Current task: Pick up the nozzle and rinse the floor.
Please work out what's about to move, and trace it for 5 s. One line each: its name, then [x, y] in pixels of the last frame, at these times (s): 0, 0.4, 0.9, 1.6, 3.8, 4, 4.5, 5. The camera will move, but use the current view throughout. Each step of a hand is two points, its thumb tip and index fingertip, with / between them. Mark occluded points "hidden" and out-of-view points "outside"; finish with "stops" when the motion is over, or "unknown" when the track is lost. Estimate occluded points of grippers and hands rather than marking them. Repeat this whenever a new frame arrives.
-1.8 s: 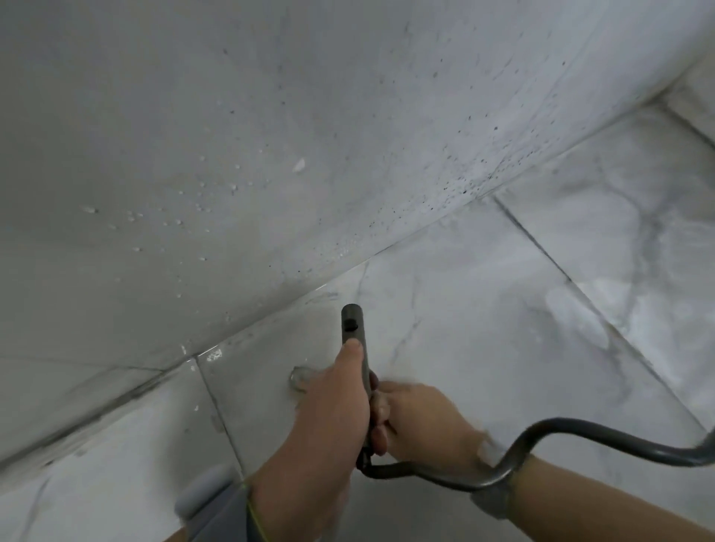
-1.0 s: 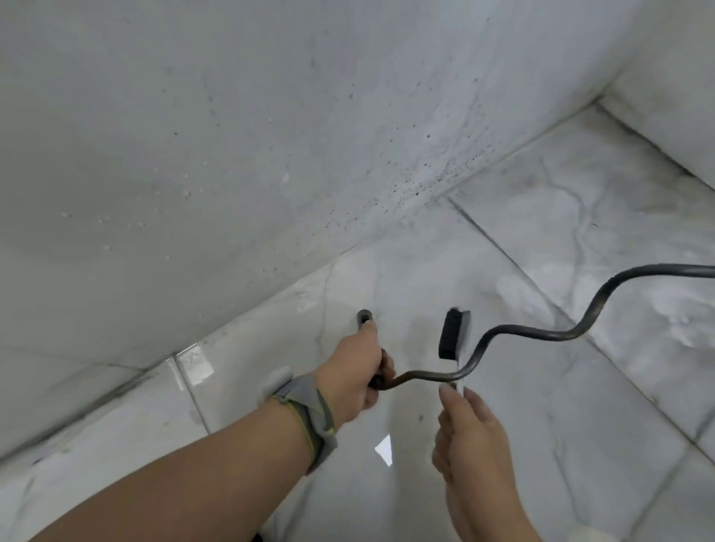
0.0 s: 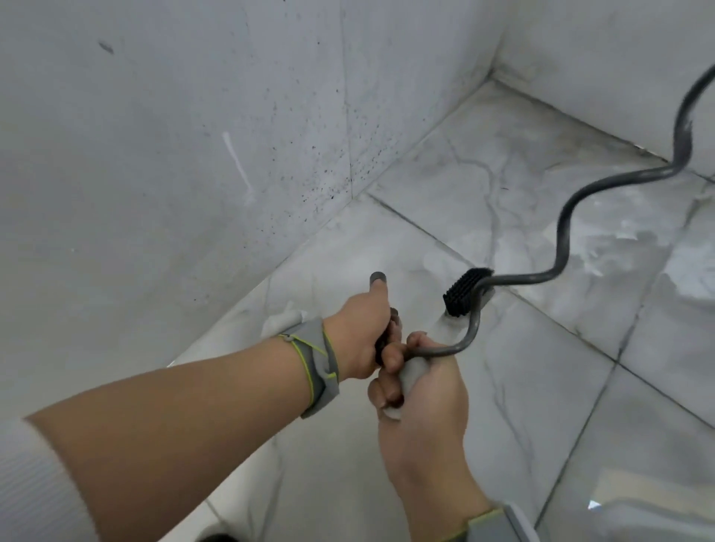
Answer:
dark metal spray nozzle with coiled hose: [383, 313] [383, 362] [356, 349] [288, 394] [284, 321] [286, 297] [279, 292] [330, 362]
white scrub brush with black bristles: [450, 324] [500, 380] [409, 417] [439, 392] [423, 319] [311, 379] [363, 278] [500, 316]
left hand: [381, 279]/[390, 312] [387, 335]/[388, 364] [366, 327]/[364, 351] [311, 382]/[294, 406] [294, 313]/[281, 337] [295, 289]/[284, 313] [295, 284]/[281, 303] [343, 358]/[333, 378]
right hand: [402, 346]/[393, 349] [468, 396]/[461, 396] [412, 441]/[433, 402] [439, 425]/[449, 389] [421, 339]/[432, 314] [326, 408]/[325, 370] [375, 296]/[380, 271] [498, 329]/[513, 317]

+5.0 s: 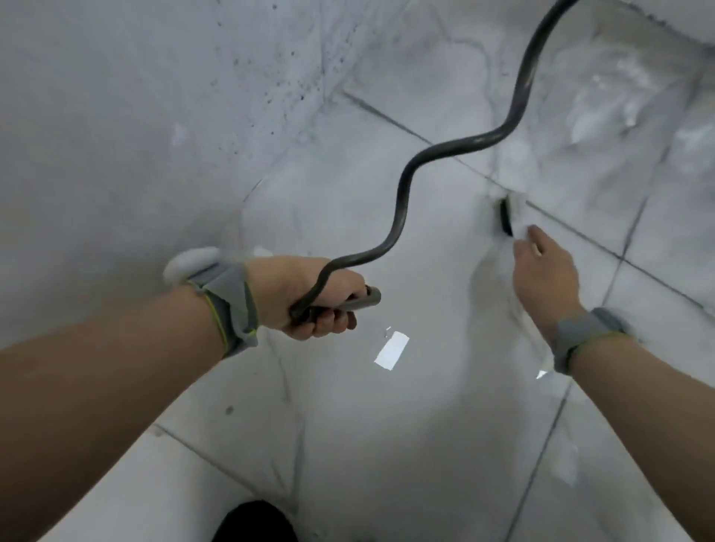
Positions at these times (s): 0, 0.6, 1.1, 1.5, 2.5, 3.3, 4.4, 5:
dark metal spray nozzle with coiled hose: [343, 304] [501, 354] [500, 342] [488, 310] [472, 331] [425, 182] [569, 399] [587, 442]
white scrub brush with black bristles: [520, 227] [414, 491] [616, 498] [671, 457] [629, 382] [586, 377] outside outside
left hand: [358, 297]/[350, 320] [518, 357]/[501, 369] [526, 347]/[500, 368] [515, 312]/[492, 337] [492, 330]/[477, 346] [447, 187]/[423, 208] [602, 414]/[556, 422] [623, 454]/[583, 467]
right hand: [521, 241]/[532, 227] outside/[431, 506] [587, 538]/[619, 511] [666, 485]/[686, 470] [627, 404]/[638, 399] [584, 408]/[597, 396] outside outside

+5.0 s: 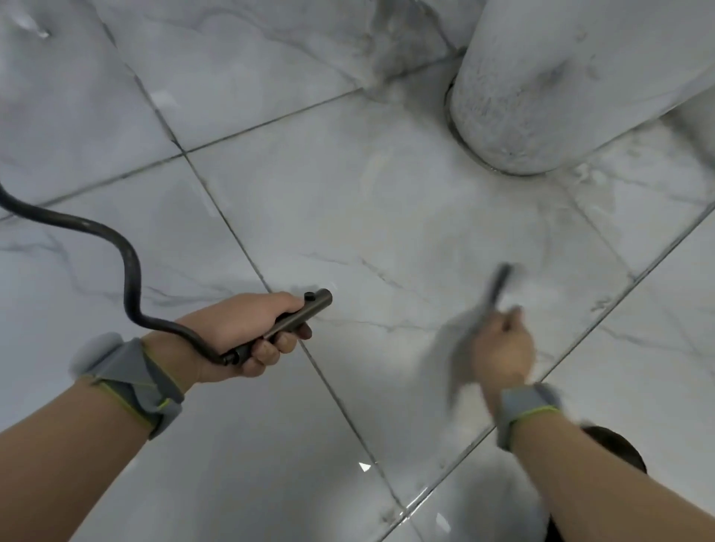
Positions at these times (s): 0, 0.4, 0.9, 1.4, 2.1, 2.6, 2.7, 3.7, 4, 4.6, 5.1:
dark metal spray nozzle with coiled hose: [284, 325] [305, 340] [346, 331] [349, 338] [367, 322] [348, 326] [340, 320] [330, 396] [321, 500] [345, 439] [313, 339]
white scrub brush with black bristles: [504, 296] [523, 256] [477, 215] [423, 209] [485, 195] [465, 197] [416, 218] [486, 430] [541, 354] [491, 427] [455, 407]
left hand: [305, 301]/[308, 338] [327, 315]/[328, 355] [366, 305]/[365, 343] [370, 314]/[366, 353] [390, 295]/[386, 334] [370, 301]/[368, 336] [363, 294]/[362, 331] [354, 370]/[356, 409] [342, 471]/[342, 516] [361, 410]/[362, 446] [322, 313]/[329, 341]
right hand: [498, 318]/[497, 320] [521, 274]/[528, 266] [478, 244]/[489, 227] [432, 231]/[440, 216] [504, 214]/[509, 202] [468, 221]/[469, 226] [433, 240]/[436, 234] [495, 475]/[503, 435] [541, 381]/[542, 396] [492, 457]/[467, 467] [460, 431]/[440, 447]

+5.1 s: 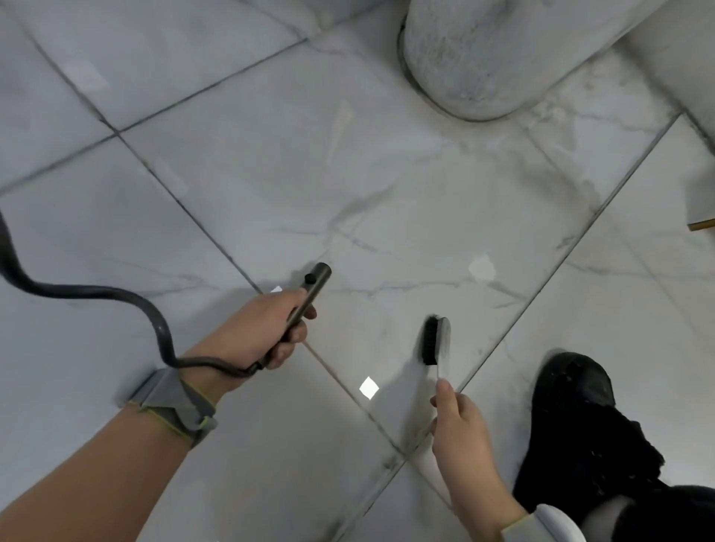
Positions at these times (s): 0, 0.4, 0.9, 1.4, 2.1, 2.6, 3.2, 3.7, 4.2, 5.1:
dark metal spray nozzle with coiled hose: [296, 315] [272, 277] [193, 316] [331, 348] [426, 210] [531, 143] [465, 227] [482, 254] [423, 314] [516, 213]
white scrub brush with black bristles: [441, 358] [445, 356] [438, 343] [441, 276] [555, 241] [557, 181] [619, 164] [649, 201] [627, 198] [607, 202]
left hand: [302, 288]/[313, 314] [275, 248]/[292, 275] [191, 290]/[210, 316] [333, 320]/[336, 348] [440, 186]/[439, 218] [546, 115]/[547, 150] [476, 204]/[478, 235] [507, 234]/[495, 275] [446, 287]/[429, 324] [526, 192]/[533, 219]
right hand: [448, 379]/[431, 396] [447, 378]/[432, 398] [439, 366]/[427, 388] [452, 293]/[441, 321] [579, 251]/[585, 278] [574, 197]/[570, 199] [628, 176]/[612, 197] [659, 215]/[637, 233] [640, 209]/[619, 226] [619, 212]/[600, 230]

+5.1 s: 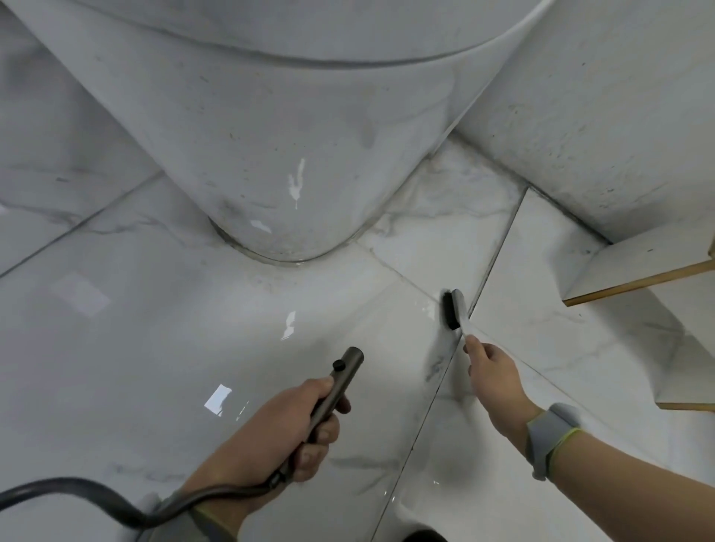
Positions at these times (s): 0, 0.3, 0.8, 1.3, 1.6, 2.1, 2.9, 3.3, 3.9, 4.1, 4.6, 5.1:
dark metal spray nozzle with coiled hose: [322, 413] [316, 387] [350, 357] [364, 353] [365, 351] [348, 332] [252, 329] [247, 363] [304, 386] [283, 376] [218, 452] [130, 498]
white scrub brush with black bristles: [460, 321] [448, 315] [437, 305] [433, 307] [438, 315] [447, 310] [349, 303] [457, 191] [453, 211] [411, 247] [359, 287] [345, 303]
left hand: [331, 381]/[346, 411] [327, 355]/[341, 381] [357, 323]/[373, 352] [373, 321]/[388, 349] [373, 320]/[389, 348] [359, 301]/[378, 329] [274, 294]/[291, 327] [267, 326]/[289, 363] [314, 356]/[330, 384] [290, 346]/[305, 373] [228, 413]/[245, 443] [144, 456]/[165, 489]
right hand: [472, 333]/[462, 351] [459, 329]/[461, 354] [446, 320]/[443, 342] [444, 323]/[445, 343] [450, 334]/[449, 342] [467, 324]/[469, 313] [373, 328]/[366, 303] [466, 203]/[475, 222] [463, 228]/[476, 249] [425, 271]/[435, 286] [375, 313]/[384, 296] [360, 329]/[367, 309]

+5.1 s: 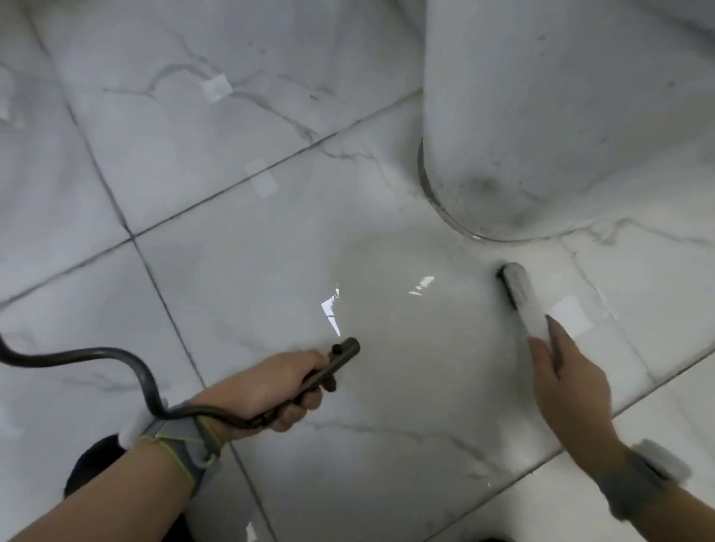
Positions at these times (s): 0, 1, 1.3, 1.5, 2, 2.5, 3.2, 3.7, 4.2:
dark metal spray nozzle with coiled hose: [309, 382] [377, 399] [323, 392] [291, 384] [188, 357] [16, 370] [25, 406] outside outside
white scrub brush with black bristles: [526, 304] [469, 272] [453, 285] [450, 278] [441, 273] [374, 251] [170, 315] [60, 337] [67, 186]
left hand: [324, 357]/[331, 389] [376, 383]/[387, 403] [320, 376]/[330, 400] [292, 366]/[301, 392] [187, 335]/[199, 361] [23, 348]/[34, 378] [32, 385]/[41, 407] outside outside
right hand: [535, 340]/[547, 320] [490, 302]/[490, 293] [464, 312]/[475, 302] [463, 308]/[477, 296] [448, 296]/[472, 293] [389, 260]/[408, 248] [184, 325]/[184, 292] [62, 353]/[79, 316] [77, 209]/[74, 174]

